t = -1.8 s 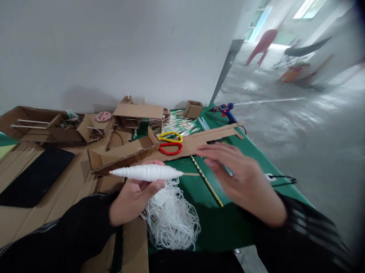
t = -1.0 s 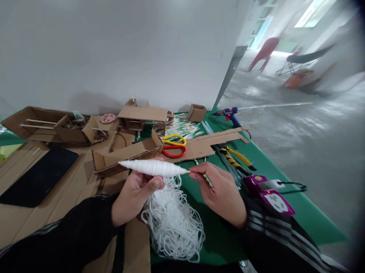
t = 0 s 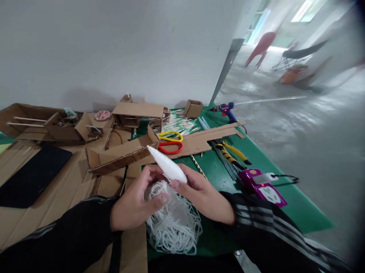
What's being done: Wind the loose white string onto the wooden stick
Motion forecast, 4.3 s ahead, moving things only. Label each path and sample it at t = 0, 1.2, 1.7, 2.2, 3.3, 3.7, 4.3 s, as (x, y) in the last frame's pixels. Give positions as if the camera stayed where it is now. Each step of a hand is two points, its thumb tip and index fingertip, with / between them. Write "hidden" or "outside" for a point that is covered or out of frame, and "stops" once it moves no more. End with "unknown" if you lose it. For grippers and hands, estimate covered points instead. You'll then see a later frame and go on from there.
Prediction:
wooden stick wound with white string: (171, 169) (173, 171) (174, 169) (171, 172) (175, 169) (176, 168) (180, 166)
loose tangle of white string: (173, 219) (169, 214) (170, 217) (169, 216) (168, 213) (171, 218) (170, 214)
left hand: (167, 192)/(168, 175) (156, 171)/(148, 179) (153, 182)/(160, 182) (161, 180)/(158, 183) (150, 171)/(147, 190) (170, 209)/(165, 194) (161, 186)/(161, 181)
right hand: (171, 180)/(167, 174) (171, 191)/(168, 178) (173, 191)/(170, 178) (171, 193)/(167, 180) (169, 187)/(171, 178) (174, 188)/(171, 178) (175, 183)/(174, 176)

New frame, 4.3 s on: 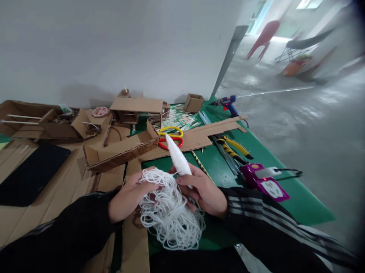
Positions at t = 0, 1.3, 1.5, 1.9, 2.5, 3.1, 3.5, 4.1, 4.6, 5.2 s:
wooden stick wound with white string: (180, 162) (182, 162) (182, 163) (177, 166) (177, 166) (175, 170) (175, 168) (175, 171) (173, 172) (177, 167)
loose tangle of white string: (171, 210) (175, 213) (175, 213) (174, 213) (170, 210) (170, 212) (169, 214) (177, 221) (180, 221) (172, 216)
left hand: (161, 182)/(161, 177) (158, 190)/(162, 192) (156, 188)/(167, 176) (158, 181)/(161, 187) (153, 170)/(156, 182) (167, 180)/(164, 180) (167, 183)/(175, 193) (166, 213)/(179, 210) (164, 217)/(173, 220) (158, 190)/(156, 189)
right hand: (175, 179)/(174, 173) (173, 186)/(175, 172) (177, 188)/(175, 171) (174, 190)/(170, 172) (170, 190)/(165, 171) (170, 197)/(164, 179) (174, 189)/(176, 185) (177, 193)/(170, 182) (173, 192)/(171, 185) (171, 186)/(171, 179)

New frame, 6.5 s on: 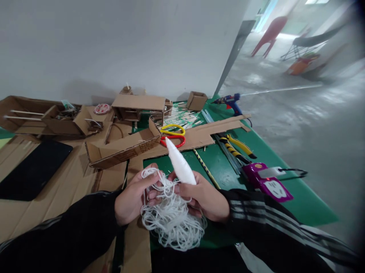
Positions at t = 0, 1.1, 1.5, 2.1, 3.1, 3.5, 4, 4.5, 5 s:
wooden stick wound with white string: (182, 167) (182, 164) (183, 164) (183, 165) (183, 164) (186, 163) (189, 162) (187, 162) (184, 163)
left hand: (162, 172)/(156, 174) (167, 173)/(169, 186) (170, 183)/(171, 184) (169, 200)/(164, 159) (157, 168)/(156, 173) (162, 183)/(160, 184) (161, 188)/(171, 179) (164, 177)/(172, 173) (175, 194)/(167, 183)
right hand: (172, 188)/(168, 180) (173, 185)/(171, 182) (173, 184)/(174, 183) (170, 187)/(176, 187) (170, 183)/(180, 187) (174, 183)/(179, 184) (175, 177)/(181, 180) (175, 178)/(186, 187) (173, 181)/(184, 191)

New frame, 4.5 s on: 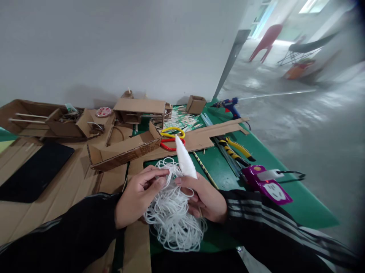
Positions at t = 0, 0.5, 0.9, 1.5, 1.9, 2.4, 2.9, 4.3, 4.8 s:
wooden stick wound with white string: (187, 164) (184, 165) (181, 168) (184, 166) (184, 166) (182, 168) (181, 170) (182, 171) (184, 164)
loose tangle of white string: (174, 209) (176, 212) (174, 215) (172, 213) (173, 214) (173, 214) (172, 216) stops
left hand: (164, 179)/(172, 175) (174, 195)/(168, 185) (167, 183)/(167, 182) (154, 180)/(152, 178) (151, 185)/(162, 185) (160, 194)/(163, 177) (160, 189)/(162, 188) (167, 191)/(169, 178) (159, 187)/(163, 181)
right hand: (175, 180)/(186, 189) (173, 182)/(184, 193) (174, 187)/(182, 198) (173, 184)/(173, 188) (174, 185)/(176, 189) (174, 189)/(181, 198) (174, 193)/(180, 201) (172, 190)/(166, 190) (183, 171)/(173, 164)

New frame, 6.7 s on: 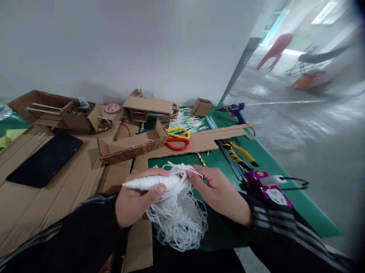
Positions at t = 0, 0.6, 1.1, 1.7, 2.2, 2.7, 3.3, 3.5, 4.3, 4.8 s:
wooden stick wound with white string: (155, 183) (131, 176) (140, 223) (137, 228) (129, 212) (163, 157) (168, 141) (164, 149) (162, 153) (162, 155)
left hand: (165, 183)/(167, 176) (116, 145)/(131, 161) (160, 180)/(169, 195) (162, 192)/(168, 200) (137, 159)/(143, 184) (155, 135)/(164, 147) (169, 156)/(171, 176) (170, 159)/(171, 155) (163, 157)/(162, 145) (162, 158)/(162, 144)
right hand: (187, 171)/(195, 186) (191, 163)/(191, 179) (192, 165)/(188, 183) (193, 179)/(193, 187) (209, 194)/(201, 191) (186, 188)/(191, 197) (199, 159)/(195, 166) (197, 164)/(193, 176) (198, 161)/(198, 161) (198, 161)/(198, 164)

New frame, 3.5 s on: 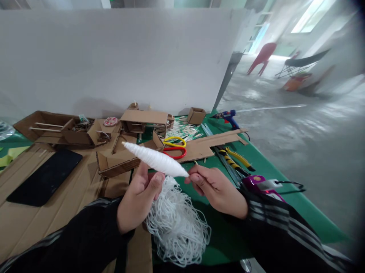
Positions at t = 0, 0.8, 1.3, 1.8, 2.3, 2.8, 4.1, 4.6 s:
wooden stick wound with white string: (158, 161) (157, 165) (157, 167) (158, 167) (158, 167) (156, 167) (153, 171) (152, 174)
left hand: (163, 171)/(166, 167) (157, 169)/(157, 157) (156, 170)/(156, 156) (153, 170)/(154, 156) (151, 169)/(154, 155) (153, 171)/(160, 161) (163, 177)/(165, 161) (165, 180)/(166, 166)
right hand: (190, 174)/(188, 185) (191, 171)/(192, 170) (192, 170)/(192, 174) (194, 168)/(193, 176) (195, 168)/(193, 174) (193, 170)/(192, 174) (192, 173)/(191, 180) (191, 173)/(190, 179)

